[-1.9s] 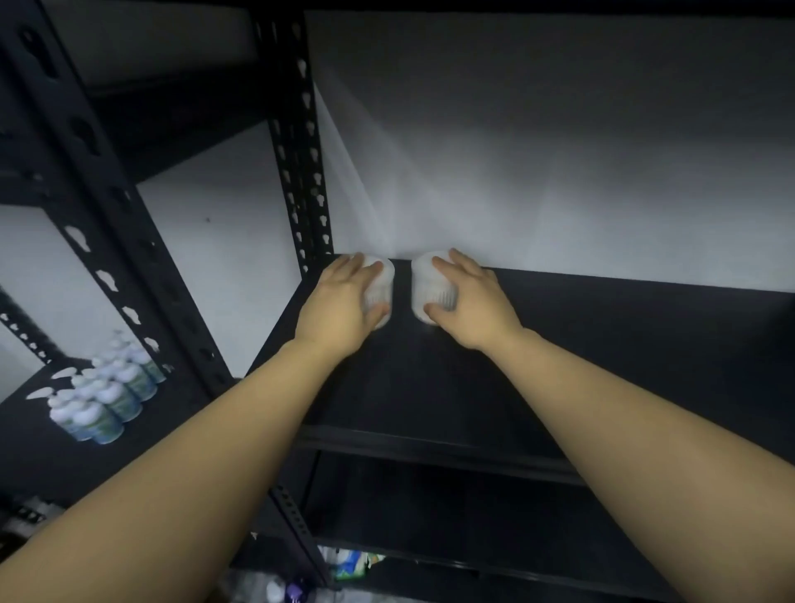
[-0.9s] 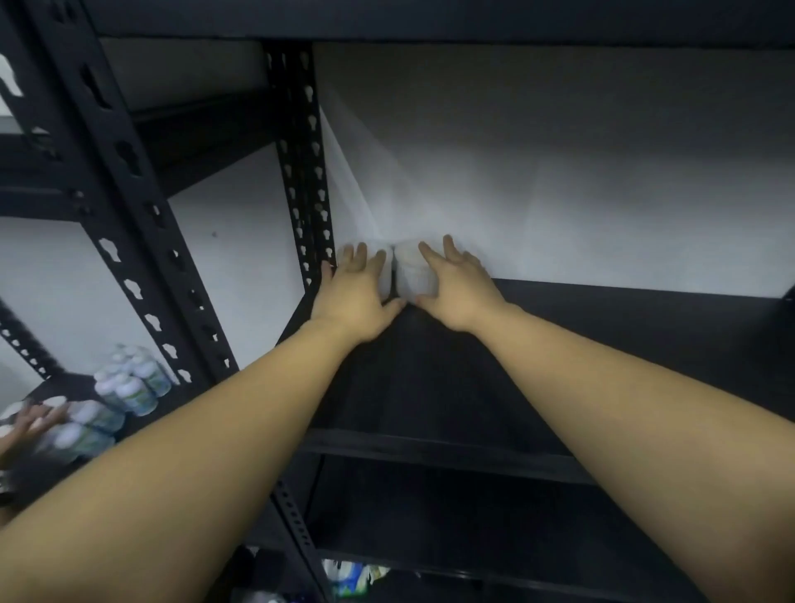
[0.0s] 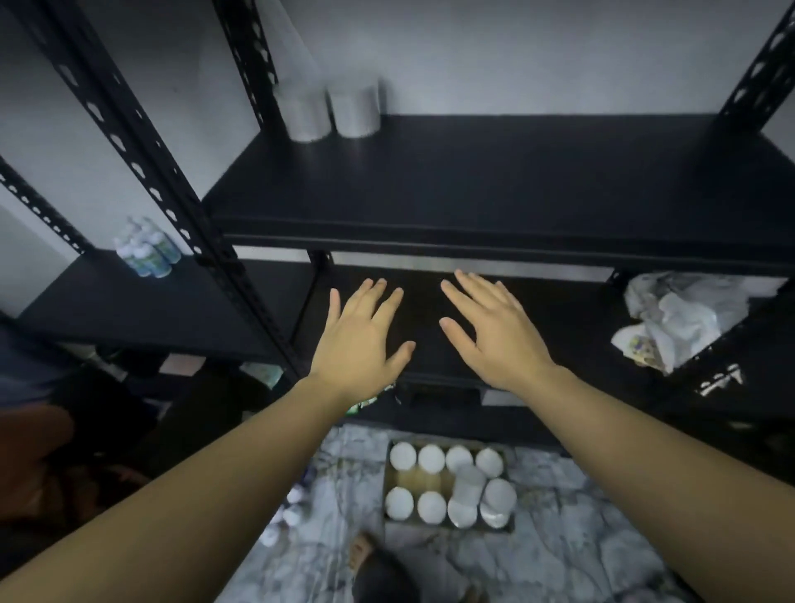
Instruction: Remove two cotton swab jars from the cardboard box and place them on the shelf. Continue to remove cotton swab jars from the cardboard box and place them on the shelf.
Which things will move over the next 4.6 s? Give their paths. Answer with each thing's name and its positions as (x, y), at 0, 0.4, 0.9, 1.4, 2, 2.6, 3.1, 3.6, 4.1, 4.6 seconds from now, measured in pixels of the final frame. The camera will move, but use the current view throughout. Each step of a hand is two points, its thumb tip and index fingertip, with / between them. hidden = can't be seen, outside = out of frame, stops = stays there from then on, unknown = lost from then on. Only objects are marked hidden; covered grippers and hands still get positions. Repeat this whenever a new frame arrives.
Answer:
white cotton swab jar: (468, 486) (468, 486) (468, 486) (468, 486) (472, 494) (458, 490) (441, 488) (432, 425) (404, 316) (343, 238)
white cotton swab jar: (499, 496) (499, 496) (499, 496) (499, 496) (496, 495) (490, 500) (480, 498) (501, 435) (497, 312) (430, 222)
left hand: (412, 339)/(396, 286) (427, 422)/(417, 377) (454, 480)/(452, 445) (468, 504)/(469, 475) (480, 506)/(483, 481) (468, 499)/(470, 475) (457, 496)/(453, 464) (452, 443)/(439, 392) (436, 332)/(409, 275) (361, 239)/(333, 188)
right hand: (446, 320)/(447, 282) (475, 415)/(482, 393) (492, 496)/(505, 476) (495, 519)/(507, 491) (491, 504)/(505, 479) (483, 496)/(495, 491) (469, 506)/(486, 484) (487, 442)/(507, 411) (478, 324)/(493, 278) (420, 223)/(432, 189)

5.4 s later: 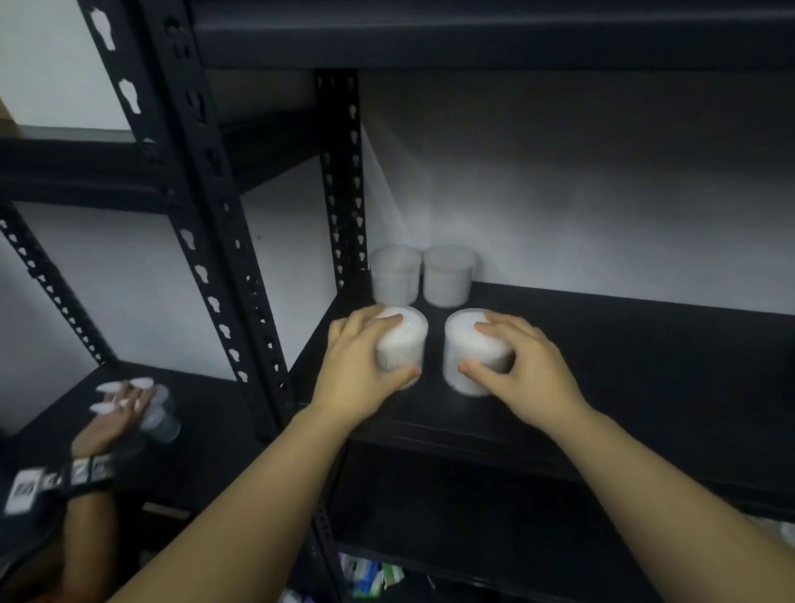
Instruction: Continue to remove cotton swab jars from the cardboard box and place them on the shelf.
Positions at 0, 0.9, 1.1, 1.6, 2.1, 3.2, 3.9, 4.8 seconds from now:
white cotton swab jar: (399, 346) (398, 309) (398, 304) (387, 300) stops
white cotton swab jar: (475, 352) (446, 308) (450, 306) (452, 299) stops
left hand: (417, 368)/(400, 314) (400, 328)/(398, 274) (415, 330)/(401, 268) (549, 494)/(518, 412) outside/(526, 566) outside outside outside
right hand: (463, 367)/(476, 325) (444, 329)/(449, 276) (457, 331)/(474, 264) (580, 478)/(589, 422) outside/(623, 590) outside outside outside

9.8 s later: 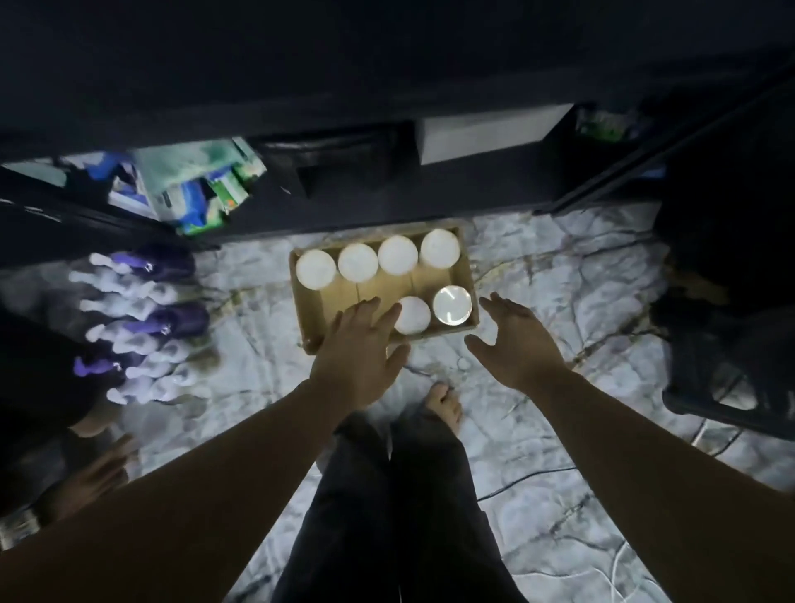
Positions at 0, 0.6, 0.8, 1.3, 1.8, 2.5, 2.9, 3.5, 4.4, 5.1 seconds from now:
white cotton swab jar: (411, 315) (411, 315) (411, 315) (410, 306) (407, 309) (407, 330) hidden hidden hidden hidden
white cotton swab jar: (452, 305) (452, 305) (452, 305) (442, 298) (442, 302) (490, 320) outside hidden hidden hidden
left hand: (407, 343)/(397, 304) (419, 333)/(412, 304) (417, 331)/(411, 305) (414, 328)/(409, 292) (416, 318)/(403, 289) (436, 327)/(410, 274) unknown
right hand: (467, 336)/(483, 296) (438, 322)/(453, 295) (436, 321)/(447, 293) (441, 316)/(445, 283) (432, 313)/(444, 283) (468, 317)/(495, 272) (622, 432)/(760, 240) unknown

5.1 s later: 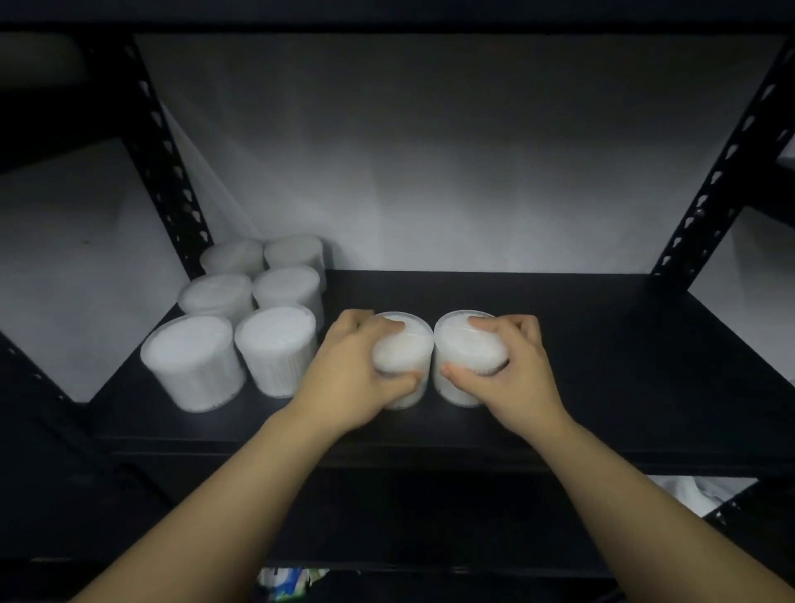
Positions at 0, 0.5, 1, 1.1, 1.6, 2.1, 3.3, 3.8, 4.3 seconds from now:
white cotton swab jar: (400, 358) (383, 306) (363, 272) (361, 267) (355, 266) (349, 262) (349, 262) hidden hidden
white cotton swab jar: (468, 357) (438, 301) (411, 271) (407, 266) (401, 261) (405, 257) (405, 257) hidden hidden
left hand: (416, 375)/(400, 321) (396, 314)/(380, 278) (373, 278)/(360, 248) (371, 274)/(358, 245) (365, 271)/(354, 234) (418, 353)/(406, 286) outside/(452, 521) outside outside
right hand: (447, 374)/(469, 325) (422, 312)/(437, 272) (399, 281)/(410, 242) (396, 277)/(407, 238) (386, 272)/(402, 233) (424, 345)/(442, 308) (538, 562)/(532, 523) outside outside

